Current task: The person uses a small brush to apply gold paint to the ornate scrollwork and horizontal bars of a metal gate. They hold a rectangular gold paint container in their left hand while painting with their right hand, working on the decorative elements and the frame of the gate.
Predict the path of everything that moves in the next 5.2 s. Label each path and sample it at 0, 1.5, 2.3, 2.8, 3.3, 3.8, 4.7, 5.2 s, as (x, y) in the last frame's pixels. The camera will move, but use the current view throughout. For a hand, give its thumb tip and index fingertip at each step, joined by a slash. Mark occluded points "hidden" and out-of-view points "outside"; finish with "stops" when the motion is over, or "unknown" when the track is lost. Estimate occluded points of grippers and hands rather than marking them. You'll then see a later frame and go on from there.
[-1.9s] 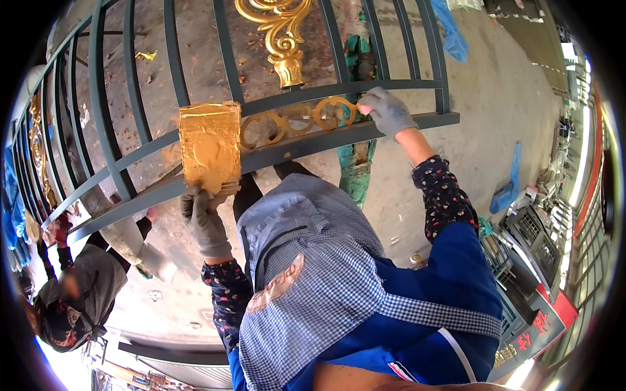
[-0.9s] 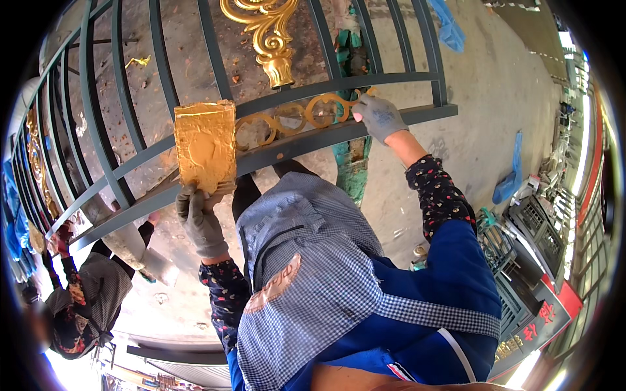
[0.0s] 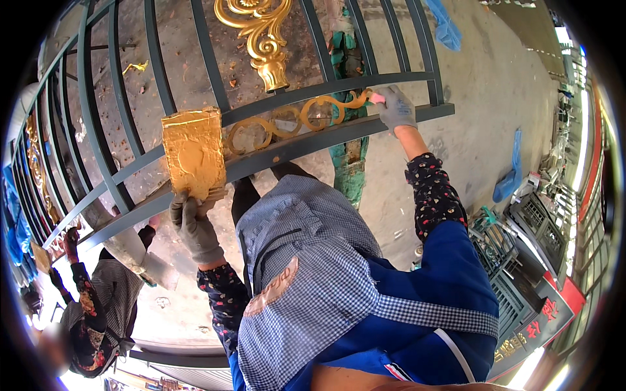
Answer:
rectangular gold paint palette: (195, 152) (195, 158) (208, 148) (204, 158) (173, 196) (165, 215) (153, 205) (159, 208)
small pink paint sponge: (377, 99) (341, 113) (215, 164) (213, 182) (244, 129) (206, 137) (215, 135) (225, 134)
left hand: (187, 202)/(183, 194) (189, 205)/(186, 198) (206, 194)/(204, 186) (205, 203)/(202, 196) (183, 233)/(177, 227) (180, 248)/(174, 244) (163, 241)/(159, 237) (171, 243)/(167, 239)
right hand: (376, 101)/(375, 91) (339, 115)/(346, 110) (223, 167)/(213, 155) (221, 188)/(214, 176) (245, 133)/(248, 121) (207, 143)/(207, 131) (216, 139)/(220, 130) (227, 138)/(226, 128)

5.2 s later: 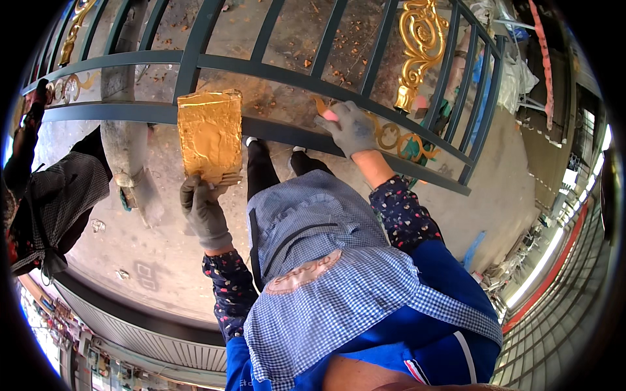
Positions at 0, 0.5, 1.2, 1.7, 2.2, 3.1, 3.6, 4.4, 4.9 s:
rectangular gold paint palette: (210, 137) (213, 140) (205, 131) (199, 135) (204, 150) (215, 176) (218, 175) (250, 142) (304, 121)
small pink paint sponge: (330, 115) (343, 111) (340, 107) (343, 110) (347, 128) (355, 134) (356, 129) (357, 122) (321, 143)
left hand: (199, 186)/(196, 178) (204, 192)/(200, 182) (190, 181)/(186, 171) (184, 184)/(182, 176) (197, 201)/(193, 192) (219, 229)/(211, 220) (220, 227)/(212, 219) (227, 193)/(225, 185) (263, 155)/(265, 147)
right hand: (330, 120)/(335, 112) (338, 114)/(347, 110) (337, 110)/(347, 110) (341, 112)/(348, 110) (354, 129)/(350, 123) (361, 134)/(356, 133) (363, 135)/(359, 134) (356, 126)/(362, 120) (322, 151)/(332, 138)

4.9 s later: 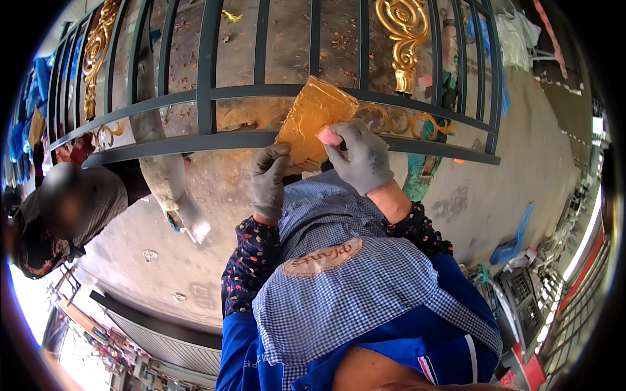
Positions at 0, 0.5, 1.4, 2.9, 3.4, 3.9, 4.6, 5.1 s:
rectangular gold paint palette: (315, 122) (314, 122) (271, 116) (266, 113) (268, 114) (267, 124) (267, 171) (277, 176)
small pink paint sponge: (329, 137) (322, 148) (375, 111) (378, 115) (378, 116) (373, 133) (382, 134) (376, 135)
left hand: (286, 159)/(286, 151) (277, 156)/(280, 149) (238, 150)/(239, 144) (234, 148)/(236, 141) (237, 148)/(239, 141) (244, 166)/(243, 159) (266, 219)/(261, 211) (278, 222)/(271, 216)
right hand: (331, 144)/(336, 131) (325, 153)/(331, 144) (371, 114)/(379, 111) (375, 116)/(383, 114) (374, 120)/(381, 117) (379, 132)/(370, 126) (386, 133)/(384, 134) (382, 134)/(378, 132)

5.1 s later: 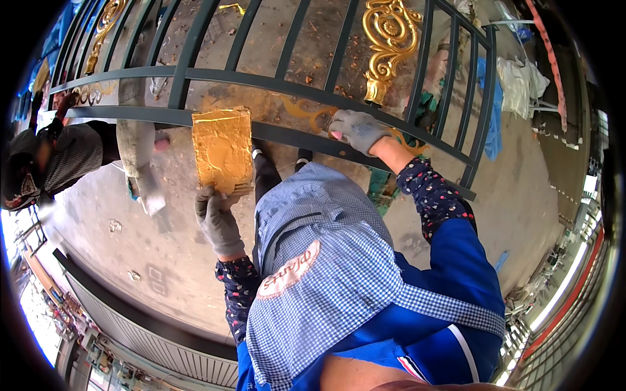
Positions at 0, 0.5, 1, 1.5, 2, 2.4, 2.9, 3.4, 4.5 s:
rectangular gold paint palette: (223, 151) (225, 152) (237, 144) (273, 134) (298, 132) (277, 135) (254, 134) stops
small pink paint sponge: (335, 134) (340, 135) (345, 137) (352, 120) (304, 152) (378, 131) (351, 132) (361, 140) (365, 151)
left hand: (214, 196)/(209, 188) (215, 199)/(212, 191) (222, 191)/(221, 183) (250, 176)/(249, 168) (271, 171)/(272, 163) (253, 174)/(253, 167) (232, 175)/(231, 166) stops
right hand: (342, 134)/(338, 132) (360, 130)/(354, 128) (354, 133)/(351, 132) (356, 126)/(354, 116) (311, 156)/(310, 142) (378, 136)/(382, 128) (352, 136)/(356, 127) (361, 144)/(364, 136) (373, 150)/(365, 148)

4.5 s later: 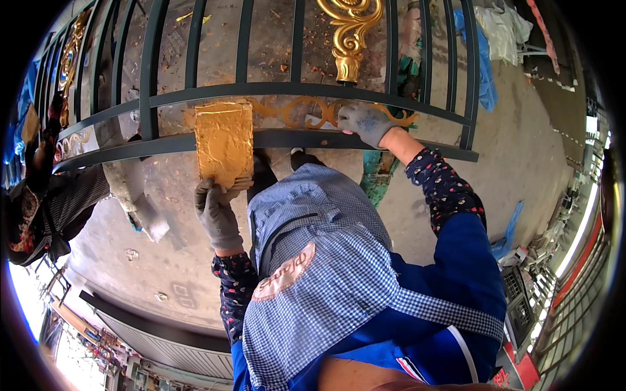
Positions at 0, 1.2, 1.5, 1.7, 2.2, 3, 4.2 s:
rectangular gold paint palette: (225, 144) (227, 131) (231, 126) (230, 125) (225, 126) (219, 127) (217, 131)
small pink paint sponge: (347, 131) (367, 127) (372, 117) (376, 116) (373, 120) (375, 119) (363, 119)
left hand: (213, 190)/(210, 181) (211, 181)/(208, 169) (209, 175)/(206, 165) (207, 174)/(205, 163) (202, 174)/(199, 164) (195, 176)/(193, 167) (199, 184)/(195, 174)
right hand: (355, 129)/(346, 128) (367, 128)/(371, 120) (370, 120)/(378, 116) (372, 119)/(380, 116) (371, 122)/(378, 118) (372, 121)/(379, 119) (363, 123)/(366, 113)

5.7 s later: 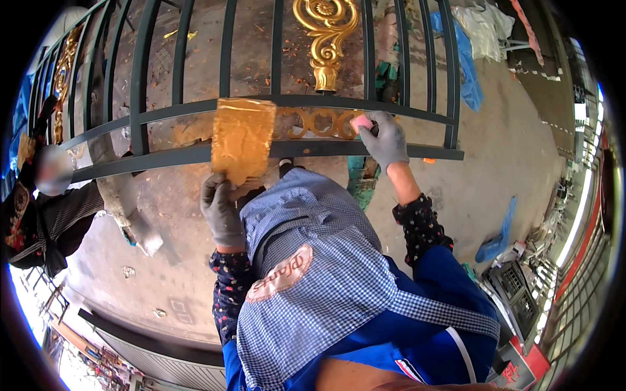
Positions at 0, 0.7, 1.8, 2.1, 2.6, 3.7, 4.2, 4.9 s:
rectangular gold paint palette: (243, 140) (226, 149) (218, 152) (215, 150) (213, 151) (213, 139) stops
small pink paint sponge: (361, 123) (347, 126) (328, 117) (327, 126) (331, 133) (344, 131) (352, 132) (363, 133)
left hand: (224, 185)/(222, 177) (211, 192)/(209, 184) (205, 194)/(203, 186) (203, 193)/(200, 185) (202, 195)/(198, 187) (198, 187)/(194, 178) stops
right hand: (358, 128)/(362, 121) (348, 131)/(348, 121) (325, 121)/(331, 115) (328, 130)/(331, 121) (331, 136)/(334, 127) (349, 134)/(346, 125) (344, 137)/(331, 131) (366, 135)/(362, 132)

